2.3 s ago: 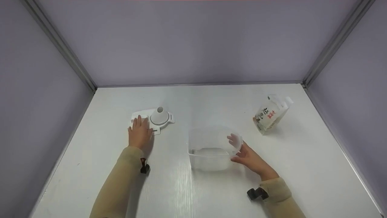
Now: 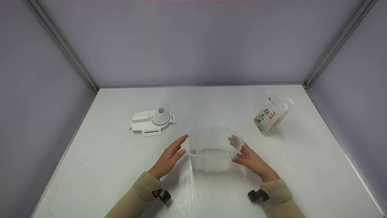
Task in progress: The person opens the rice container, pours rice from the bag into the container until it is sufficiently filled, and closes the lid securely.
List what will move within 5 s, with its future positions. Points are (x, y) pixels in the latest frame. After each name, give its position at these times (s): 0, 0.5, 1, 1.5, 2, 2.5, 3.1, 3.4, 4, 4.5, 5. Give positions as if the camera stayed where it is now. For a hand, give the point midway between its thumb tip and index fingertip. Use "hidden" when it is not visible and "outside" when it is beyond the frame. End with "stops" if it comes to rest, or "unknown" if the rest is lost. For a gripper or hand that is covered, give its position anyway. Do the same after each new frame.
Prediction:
left hand: (185, 143) (191, 147) (194, 145) stops
right hand: (231, 147) (231, 148) (231, 148) (231, 148) (232, 147) (231, 148) (240, 146) (246, 145) (255, 144) (263, 141) (270, 141)

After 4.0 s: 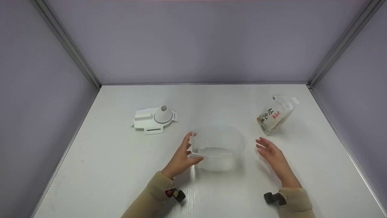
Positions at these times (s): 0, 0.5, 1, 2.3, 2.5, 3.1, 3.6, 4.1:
right hand: (258, 143) (266, 141) (273, 141) (280, 135) (280, 133) (279, 128) (277, 123) (275, 121)

